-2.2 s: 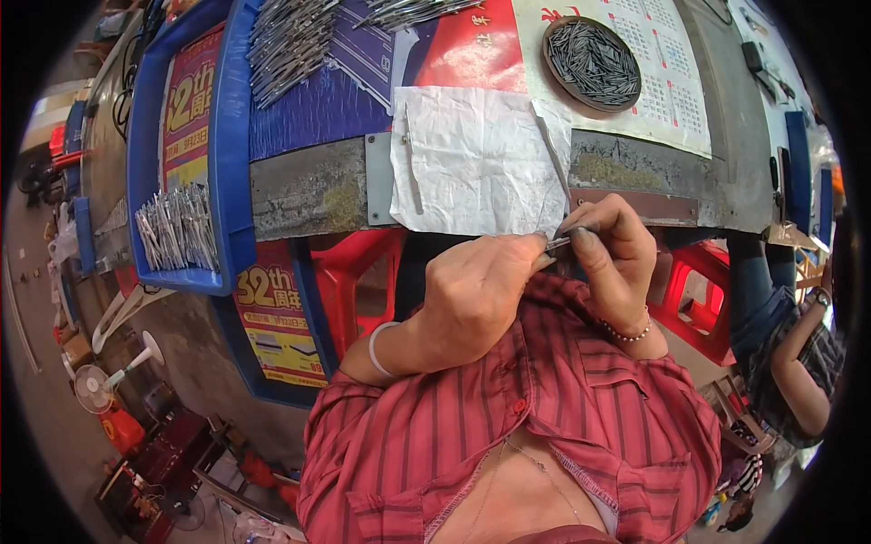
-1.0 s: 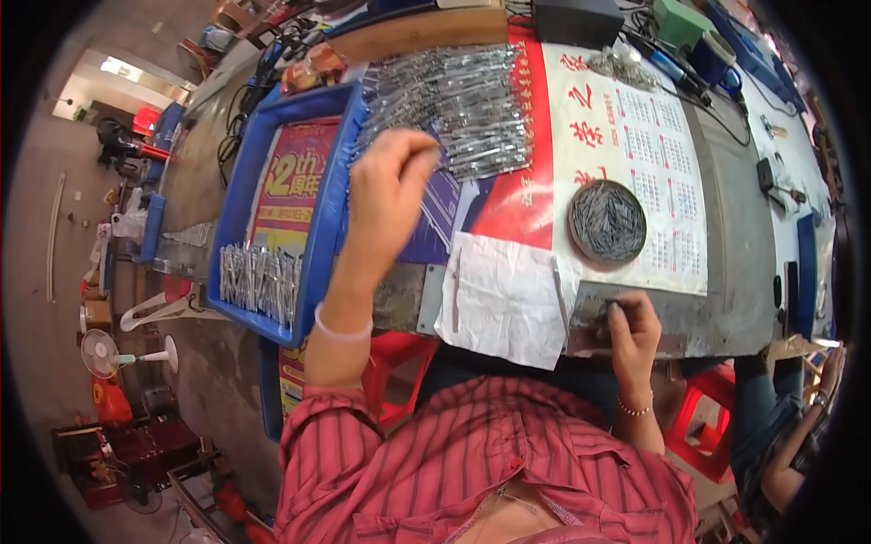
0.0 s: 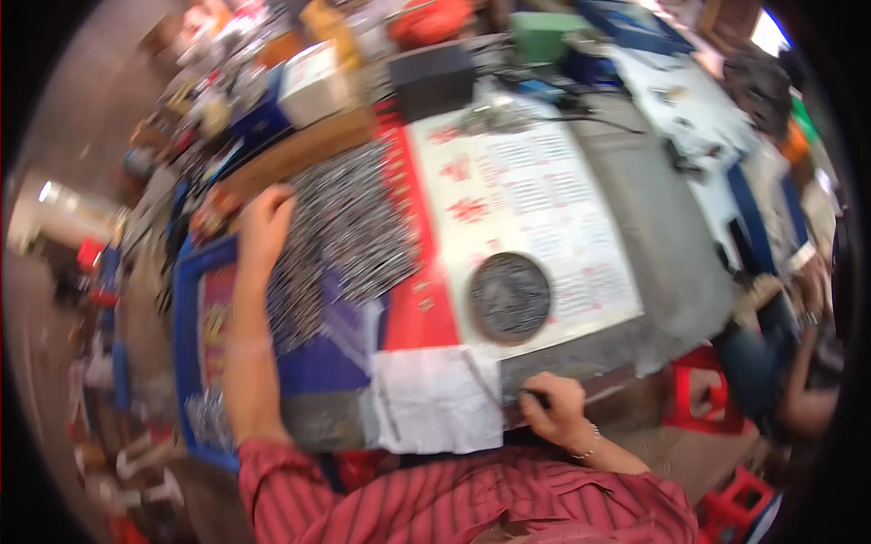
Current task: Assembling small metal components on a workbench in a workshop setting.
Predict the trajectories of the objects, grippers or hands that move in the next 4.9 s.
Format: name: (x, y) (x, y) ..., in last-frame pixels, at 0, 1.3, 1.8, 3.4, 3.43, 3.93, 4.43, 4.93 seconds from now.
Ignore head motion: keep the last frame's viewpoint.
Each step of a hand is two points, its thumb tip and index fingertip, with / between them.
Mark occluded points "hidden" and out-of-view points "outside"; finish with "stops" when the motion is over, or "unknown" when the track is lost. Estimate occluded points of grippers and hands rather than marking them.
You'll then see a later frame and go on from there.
slim silver metal handle: hidden hidden hidden (365, 467) (377, 467) (422, 453) (443, 449) (449, 444)
left hand: (290, 200)/(289, 195) outside (221, 471)/(214, 460) (377, 475)/(344, 444) (385, 475)/(355, 443) (428, 467)/(421, 435) (441, 460)/(442, 432) (446, 454)/(449, 438)
right hand: (522, 399)/(527, 389) (522, 375)/(527, 369) (543, 363)/(546, 359) (543, 281)/(545, 268) (541, 280)/(543, 268) (526, 284)/(530, 273) (526, 283)/(533, 270) (520, 336)/(517, 321)

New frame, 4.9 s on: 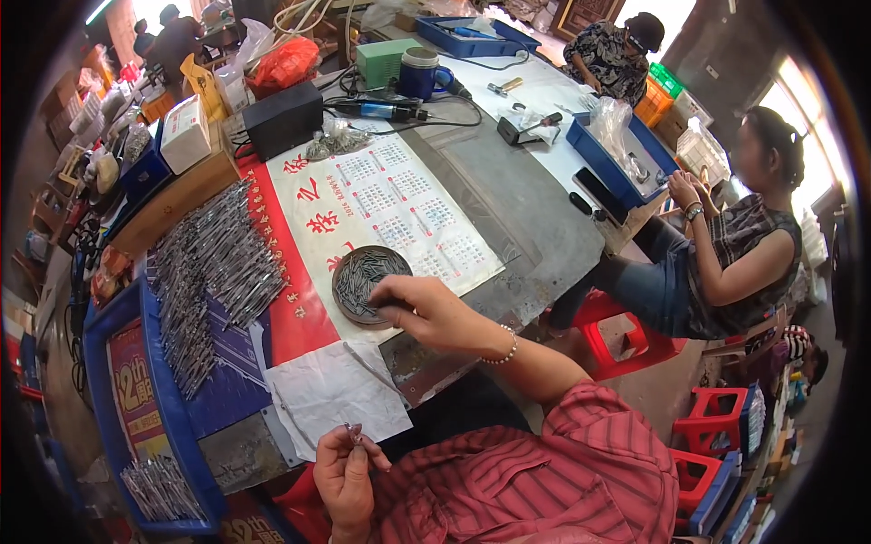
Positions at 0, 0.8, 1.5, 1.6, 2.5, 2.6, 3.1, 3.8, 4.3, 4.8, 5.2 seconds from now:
slim silver metal handle: (357, 437) (392, 435) (386, 442) (386, 442) (386, 442) (387, 442) (384, 439) (383, 444) (390, 444) (378, 441) (381, 437)
left hand: (357, 448)/(355, 431) (387, 449)/(386, 437) (386, 449)/(385, 438) (386, 449)/(384, 437) (386, 449)/(382, 438) (386, 449)/(382, 438) (384, 446)/(380, 437) (382, 449)/(378, 443) (389, 453)/(379, 446) (380, 452)/(368, 444) (380, 446)/(370, 440)
right hand: (385, 313)/(377, 299) (400, 408)/(390, 400) (402, 418)/(392, 407) (402, 418)/(392, 407) (398, 422)/(394, 405) (401, 420)/(391, 407) (400, 419)/(390, 408) (401, 426)/(397, 412) (417, 430)/(408, 424) (390, 427)/(390, 418) (392, 424)/(394, 418)

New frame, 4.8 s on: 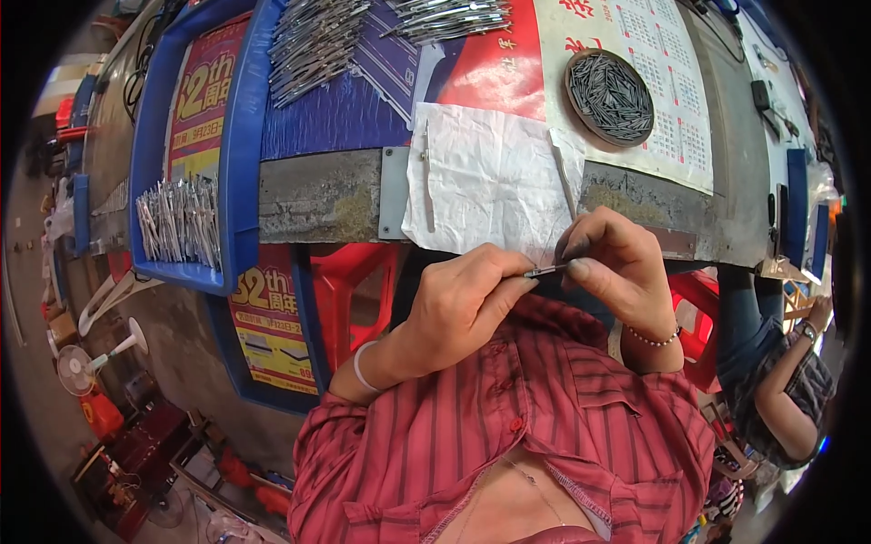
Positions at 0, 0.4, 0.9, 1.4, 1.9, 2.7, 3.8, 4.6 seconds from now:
slim silver metal handle: (538, 272) (541, 269) (541, 256) (547, 226) outside hidden hidden hidden
left hand: (526, 285)/(525, 268) (530, 277)/(530, 265) (521, 270)/(524, 255) (523, 244)/(531, 227) outside outside (131, 203)/(131, 186) (200, 203)/(193, 187)
right hand: (570, 267)/(571, 254) (568, 262)/(572, 256) (565, 247)/(565, 248) (571, 216)/(567, 222) (636, 206)/(641, 197) (632, 221)/(642, 215) (646, 189)/(646, 189) (643, 195)/(645, 191)

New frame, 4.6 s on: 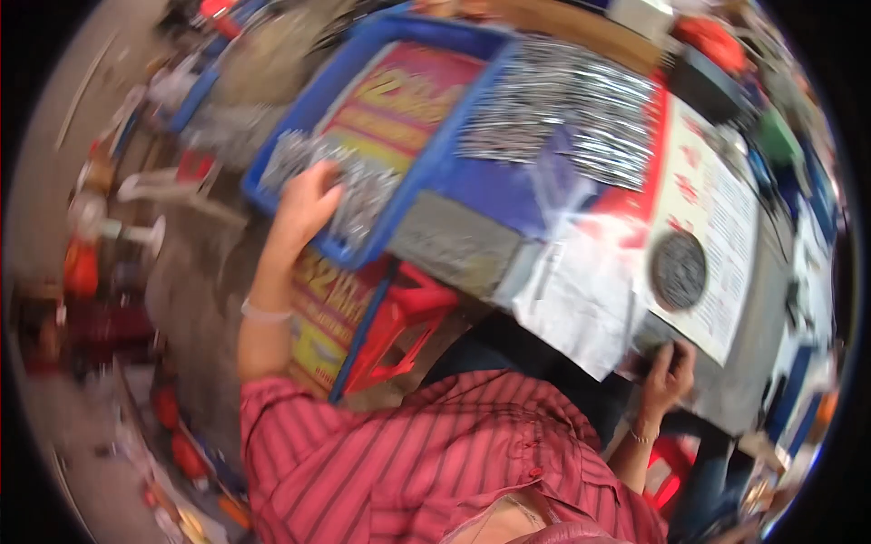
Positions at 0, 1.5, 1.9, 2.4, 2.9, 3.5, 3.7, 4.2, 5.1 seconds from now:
slim silver metal handle: hidden hidden (474, 297) (538, 347) (568, 343) (578, 346) stops
left hand: (335, 187)/(334, 170) (305, 186)/(288, 153) (475, 313)/(487, 283) (533, 353)/(552, 339) (562, 347)/(581, 337) (574, 349)/(592, 339) (578, 350)/(595, 343) stops
right hand: (668, 344)/(671, 342) (642, 343)/(649, 338) (678, 327)/(684, 321) (669, 265)/(672, 259) (670, 263)/(674, 258) (676, 263)/(685, 254) (680, 257)/(683, 239) (684, 255)/(685, 241) (686, 254)/(690, 241)

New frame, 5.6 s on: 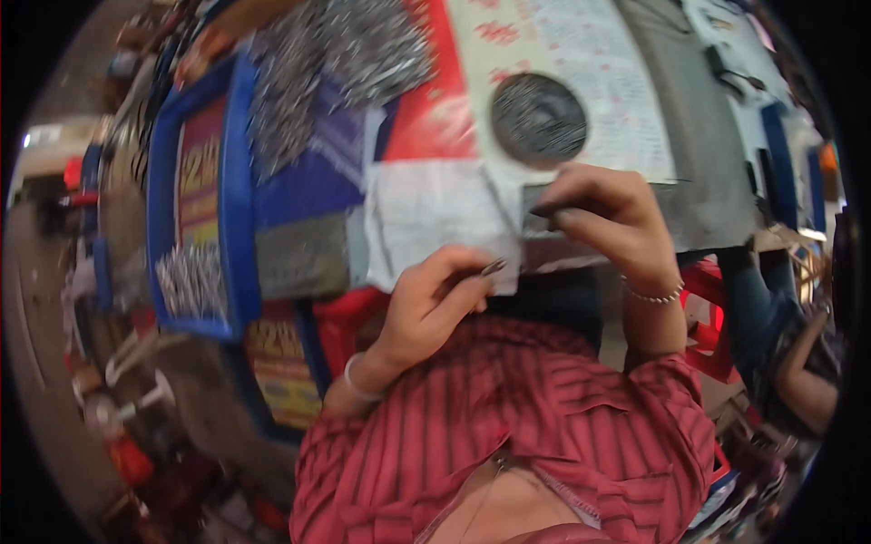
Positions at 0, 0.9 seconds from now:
slim silver metal handle: (490, 268) (495, 287)
left hand: (477, 283)/(487, 264) (486, 297)/(492, 283)
right hand: (562, 218)/(546, 208) (532, 283)/(533, 258)

